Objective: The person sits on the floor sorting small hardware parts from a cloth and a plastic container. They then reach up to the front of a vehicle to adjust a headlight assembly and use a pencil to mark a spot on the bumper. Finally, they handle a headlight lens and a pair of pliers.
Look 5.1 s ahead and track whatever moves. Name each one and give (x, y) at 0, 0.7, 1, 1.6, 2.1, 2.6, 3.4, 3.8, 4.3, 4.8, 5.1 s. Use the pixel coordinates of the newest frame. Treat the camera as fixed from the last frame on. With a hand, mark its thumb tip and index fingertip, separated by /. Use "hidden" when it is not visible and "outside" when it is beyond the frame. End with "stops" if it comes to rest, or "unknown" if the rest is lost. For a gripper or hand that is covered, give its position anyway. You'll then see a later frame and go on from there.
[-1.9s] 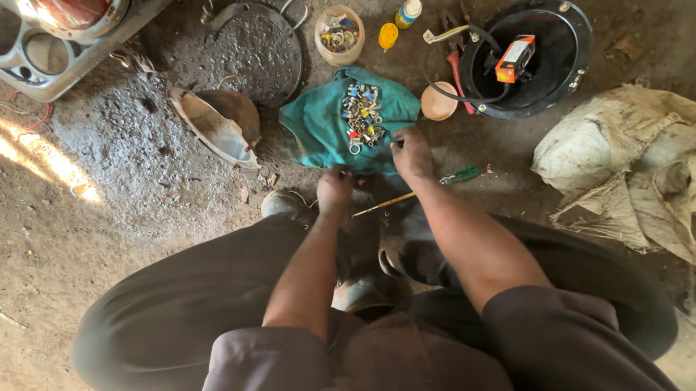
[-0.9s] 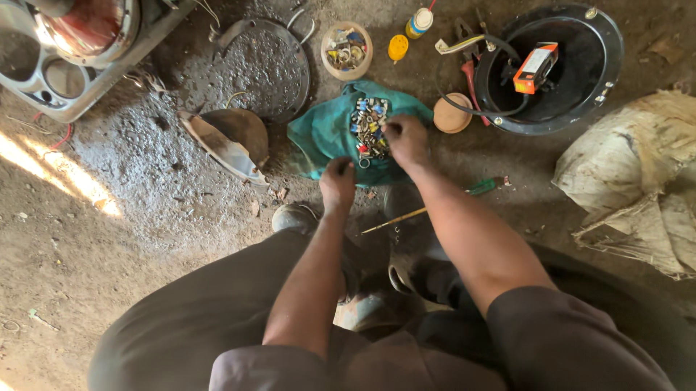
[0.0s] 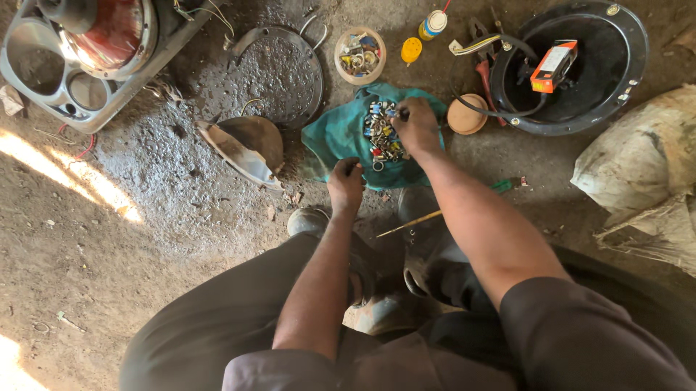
left hand: (361, 159)/(360, 152) (378, 159)/(373, 146) (399, 137)/(394, 130) (374, 139)/(384, 136) (387, 142)/(386, 132) (401, 155)/(399, 147) outside outside outside outside outside
right hand: (383, 108)/(392, 95) (382, 142)/(388, 133) (381, 144)/(390, 137) (378, 150)/(375, 142) (389, 145)/(377, 140) (389, 142)/(383, 146) (397, 130)/(394, 118) (407, 127)/(407, 111) (411, 123)/(413, 105) (411, 123)/(414, 107) (415, 124)/(417, 110)

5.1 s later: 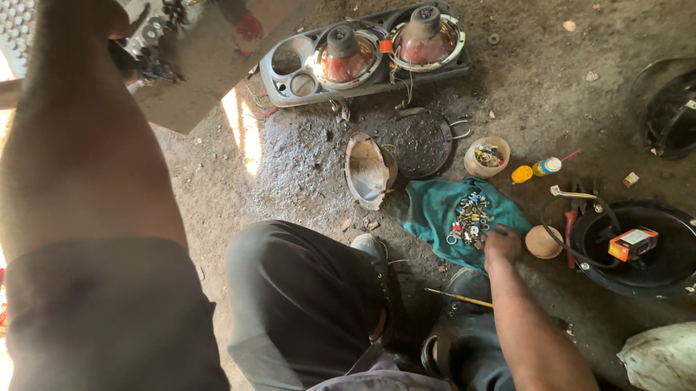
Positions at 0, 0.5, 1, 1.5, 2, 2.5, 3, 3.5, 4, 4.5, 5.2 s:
teal cloth rag: (457, 218) (457, 218) (457, 218) (463, 212) (467, 207) (458, 208) (459, 208) (462, 204) (470, 196) stops
left hand: (167, 50)/(148, 55) (380, 208)/(363, 195) (457, 184)/(463, 168) (461, 194)/(466, 174) (448, 185)/(459, 168) (467, 213)/(479, 190) (466, 227)/(466, 194) (466, 237)/(475, 199) (464, 238)/(472, 216) (464, 224)/(471, 212) (491, 235)/(498, 217)
right hand: (490, 225)/(496, 217) (491, 232)/(489, 228) (489, 233)/(488, 222) (481, 235)/(480, 230) (489, 215)/(495, 198) (488, 199)/(499, 192) (485, 198)/(490, 193) (494, 197)/(496, 191) (505, 206)/(517, 187) (466, 228)/(482, 203) (491, 204)/(480, 208)

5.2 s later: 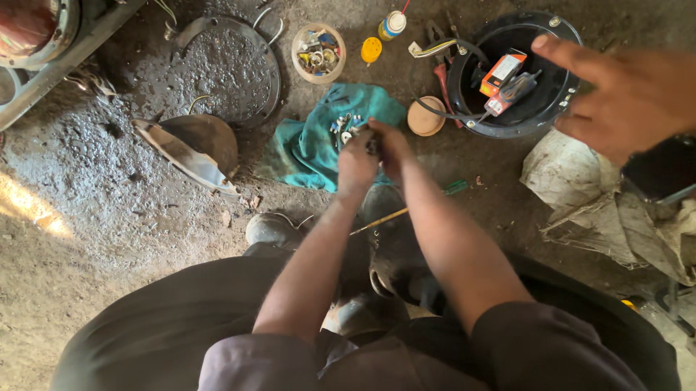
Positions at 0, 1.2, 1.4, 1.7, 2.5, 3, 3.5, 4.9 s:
pile of small metal hardware parts: (361, 139) (332, 59) (328, 55) (353, 149) stops
left hand: (380, 145)/(377, 123) (324, 77)/(305, 17) (328, 60)/(305, 9) (322, 59)/(296, 12) (336, 118)/(330, 109) (317, 127)/(296, 111) (332, 181)/(333, 175) (369, 171)/(369, 160)
right hand: (363, 109)/(355, 120) (340, 25)/(326, 27) (348, 28)/(333, 29) (372, 45)/(361, 35) (376, 111)/(380, 93) (393, 119)/(401, 106) (381, 162)/(394, 158) (377, 128)/(385, 123)

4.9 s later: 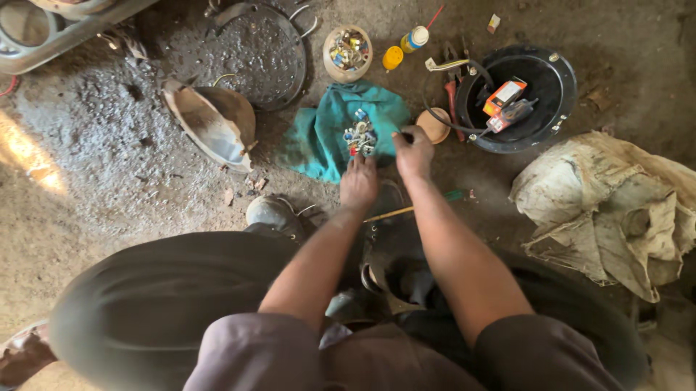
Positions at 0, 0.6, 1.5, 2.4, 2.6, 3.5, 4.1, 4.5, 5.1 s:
teal cloth rag: (346, 130) (353, 123) (361, 123) (286, 220) (264, 251) (276, 213) (272, 218) (278, 210) (285, 210)
pile of small metal hardware parts: (360, 137) (353, 130) hidden (391, 135) (396, 87) (349, 50) stops
left hand: (375, 164)/(375, 153) (345, 143)/(326, 147) (377, 119)/(375, 116) (266, 238)/(272, 236) (280, 243)/(276, 245) (280, 251)/(271, 239) (259, 256)/(256, 250) (282, 244)/(277, 239) (274, 242)/(266, 232)
right hand: (389, 122)/(397, 119) (354, 117)/(350, 102) (375, 106)/(362, 100) (409, 110)/(399, 106) (417, 64)/(407, 60) (397, 56)/(395, 59) (385, 164)/(398, 158) (394, 155)/(399, 150) (367, 145)/(374, 139)

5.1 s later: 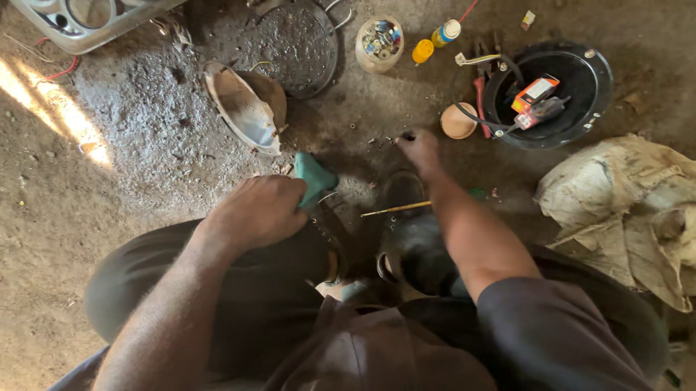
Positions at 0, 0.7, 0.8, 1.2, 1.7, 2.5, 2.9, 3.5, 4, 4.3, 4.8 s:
teal cloth rag: (312, 179) (312, 178) (313, 179) (311, 173) (314, 175) (314, 175) (314, 175) (319, 154) (312, 149) (318, 152) (318, 150)
left hand: (299, 211)/(292, 202) (300, 194)/(289, 188) (298, 194)/(289, 186) (299, 194)/(291, 188) (296, 194)/(292, 191) (296, 198)/(292, 193) (298, 194)/(294, 187) (325, 158)/(319, 143) (320, 158)/(316, 151) stops
right hand: (391, 135)/(398, 129) (399, 131)/(398, 133) (409, 126)/(405, 128) (381, 135)/(393, 133) (382, 135)/(390, 131) (366, 142)/(367, 130) (371, 121)/(371, 122) (357, 131)/(353, 140) (334, 140)/(328, 150) (356, 126)/(362, 115) (350, 120)/(360, 106)

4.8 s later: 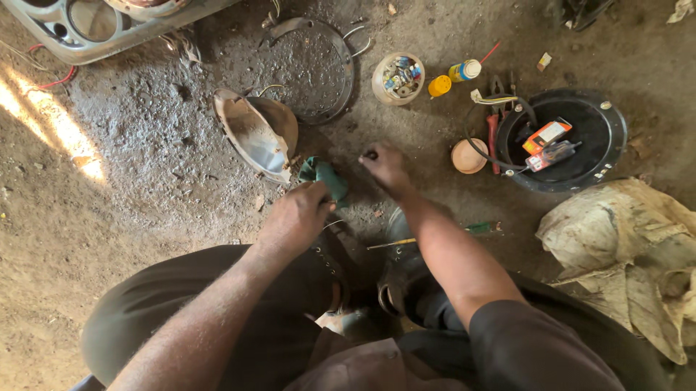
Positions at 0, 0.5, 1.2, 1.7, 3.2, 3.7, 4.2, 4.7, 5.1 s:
teal cloth rag: (324, 180) (333, 175) (354, 189) (348, 171) (348, 171) (348, 171) (348, 171) (348, 171) hidden
translucent plastic jar: (398, 79) (398, 79) (398, 79) (398, 79) (395, 76) (403, 130) (395, 243) (405, 293) (369, 281)
round peach plastic lid: (470, 155) (470, 155) (470, 155) (470, 155) hidden (442, 100) (427, 283) (451, 315) hidden
left hand: (330, 206)/(324, 197) (343, 207)/(334, 198) (349, 202)/(344, 193) (350, 215)/(345, 202) (362, 197)/(358, 183) (340, 143)/(387, 134) (341, 214)/(398, 215) (351, 288)/(391, 271) (321, 268)/(350, 240)
right hand: (359, 153)/(370, 139) (461, 75)/(446, 72) (412, 127)/(409, 125) (402, 166)/(412, 150) (375, 80)/(386, 26) (417, 142)/(431, 62) (405, 288)/(414, 239) (428, 320)/(435, 250) (381, 308)/(392, 266)

